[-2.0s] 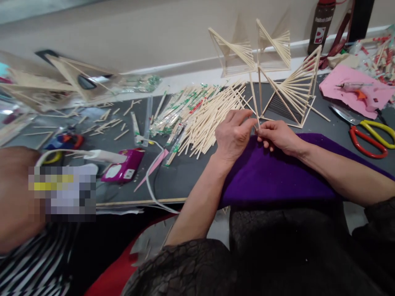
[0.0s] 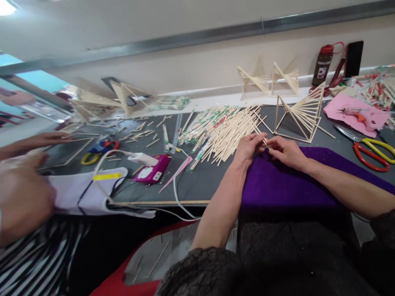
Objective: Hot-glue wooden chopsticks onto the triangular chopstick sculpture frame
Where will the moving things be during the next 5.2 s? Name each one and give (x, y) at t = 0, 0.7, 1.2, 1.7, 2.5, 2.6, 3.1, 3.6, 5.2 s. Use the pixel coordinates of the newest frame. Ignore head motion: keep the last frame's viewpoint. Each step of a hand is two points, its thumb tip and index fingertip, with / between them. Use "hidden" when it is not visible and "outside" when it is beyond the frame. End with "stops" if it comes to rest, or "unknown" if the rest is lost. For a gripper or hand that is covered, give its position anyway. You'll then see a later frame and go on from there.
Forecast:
wooden chopstick: (260, 133) (262, 133) (262, 130) (263, 128) (255, 136) (256, 138) (251, 137) (251, 137) (261, 130)
wooden chopstick: (259, 134) (259, 134) (260, 131) (260, 129) (254, 137) (255, 139) (250, 138) (250, 138) (259, 131)
left hand: (268, 134)/(266, 136) (268, 134)/(268, 136) (268, 135)/(269, 135) (271, 133)/(272, 135) (239, 136)/(241, 134) (240, 141)/(239, 141) (240, 144)/(236, 146) (233, 135)/(231, 136) (236, 132)/(229, 120)
right hand: (270, 152)/(267, 146) (269, 151)/(271, 154) (270, 152)/(273, 155) (268, 149)/(273, 151) (269, 153)/(271, 155) (268, 153)/(270, 156) (267, 155)/(268, 157) (267, 154)/(268, 157) (269, 150)/(271, 152)

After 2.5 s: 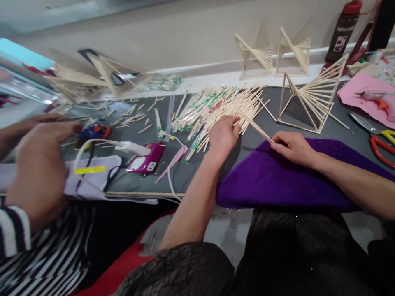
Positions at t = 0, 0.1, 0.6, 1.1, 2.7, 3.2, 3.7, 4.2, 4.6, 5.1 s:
wooden chopstick: (256, 126) (257, 128) (251, 126) (251, 126) (262, 118) (262, 118) (262, 119) (274, 111) stops
wooden chopstick: (254, 127) (255, 128) (251, 127) (250, 127) (262, 119) (262, 119) (261, 119) (272, 112) stops
wooden chopstick: hidden hidden hidden hidden (237, 118) (242, 116) (249, 114) (258, 111) (265, 114) (268, 112)
left hand: (238, 124)/(240, 122) (238, 130)/(237, 129) (239, 133)/(234, 135) (231, 122)/(229, 123) (235, 119)/(226, 104) (240, 124)/(240, 119) (240, 125)/(239, 127) (266, 121)/(263, 121) (274, 129)/(270, 129) (277, 131)/(275, 130)
right hand: (272, 145)/(274, 148) (270, 146)/(272, 149) (269, 147)/(270, 149) (270, 147)/(270, 149) (272, 142)/(274, 145) (272, 142)/(274, 144) (272, 142)/(273, 144) (275, 135)/(279, 138) (274, 136)/(277, 139) (274, 137)/(277, 141)

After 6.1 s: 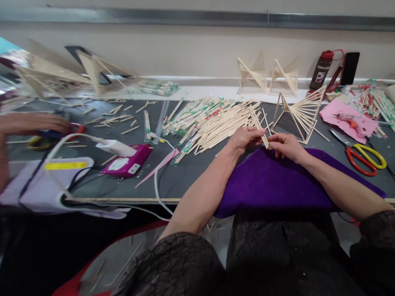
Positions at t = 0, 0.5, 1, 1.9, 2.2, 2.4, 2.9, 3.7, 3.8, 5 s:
wooden chopstick: (260, 127) (262, 130) (265, 125) (267, 119) (267, 122) (268, 123) (264, 123) stops
wooden chopstick: (259, 128) (260, 130) (263, 126) (268, 165) (270, 172) stops
wooden chopstick: (257, 129) (258, 131) (261, 127) (271, 168) (271, 173) (266, 177) stops
wooden chopstick: hidden hidden hidden hidden hidden hidden hidden (232, 143) (230, 143) (261, 123)
left hand: (269, 132)/(265, 135) (270, 135)/(264, 139) (270, 134)/(271, 134) (261, 167)/(264, 167) (261, 173)/(261, 172) (258, 163)/(257, 162) (255, 140)/(250, 140) (240, 142)/(235, 143) (237, 144)/(232, 146) (269, 131)/(261, 131)

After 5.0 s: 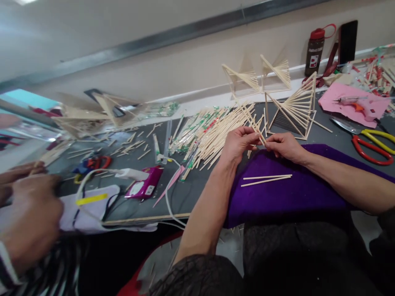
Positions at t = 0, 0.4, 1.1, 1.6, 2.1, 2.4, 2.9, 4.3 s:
wooden chopstick: (254, 126) (255, 129) (249, 132) (251, 133) (251, 131) (250, 128) (263, 112) (278, 151)
wooden chopstick: (251, 127) (254, 129) (248, 133) (249, 133) (247, 132) (246, 130) (255, 135) (273, 158)
left hand: (261, 134)/(254, 134) (264, 138)/(261, 134) (258, 138)/(254, 138) (260, 140)/(257, 139) (260, 139)/(259, 138) (262, 139)/(262, 138) (260, 141)/(261, 140) (246, 183)/(249, 172)
right hand: (264, 145)/(266, 150) (264, 149)/(266, 154) (263, 155)/(257, 147) (264, 157)/(259, 149) (263, 154)/(261, 149) (264, 152)/(265, 154) (270, 137)/(270, 140) (263, 154)/(265, 153)

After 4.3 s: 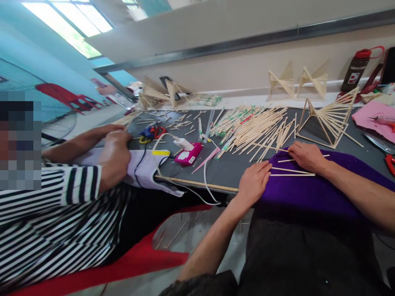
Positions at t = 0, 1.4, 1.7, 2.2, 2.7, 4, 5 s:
wooden chopstick: (304, 153) (297, 128) (302, 119) (299, 116) (287, 124) (286, 128) (308, 136)
wooden chopstick: hidden (249, 133) (287, 134) (285, 110) (284, 124) (284, 126) (282, 134)
left hand: (270, 173)/(273, 165) (251, 136)/(253, 136) (280, 129)/(282, 129) (282, 112)/(279, 104) (291, 124)/(291, 124) (291, 126)/(289, 128) (289, 129)/(286, 133)
right hand: (289, 152)/(290, 152) (296, 142)/(295, 146) (298, 139)/(299, 143) (301, 135)/(302, 138) (297, 142)/(299, 145) (296, 148)/(291, 142) (316, 138)/(311, 137)

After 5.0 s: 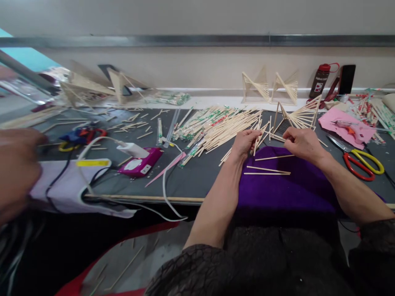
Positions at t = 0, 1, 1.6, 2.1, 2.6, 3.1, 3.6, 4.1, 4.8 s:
wooden chopstick: (281, 139) (267, 140) (257, 142) (260, 121) (294, 119) (284, 125) (295, 103) (314, 122) (295, 116)
left hand: (263, 132)/(260, 136) (264, 130)/(262, 134) (260, 127)/(257, 129) (265, 116)/(263, 119) (275, 104)/(270, 98) (272, 117)/(271, 107) (296, 119)/(299, 113) (296, 127)/(304, 124) (275, 97)/(279, 87)
right hand: (288, 141)/(283, 140) (273, 148)/(271, 146) (269, 149)/(260, 146) (278, 143)/(273, 143) (315, 132)/(312, 134) (309, 137)/(304, 140) (311, 132)/(308, 132) (334, 117)/(325, 117) (316, 130)/(312, 134)

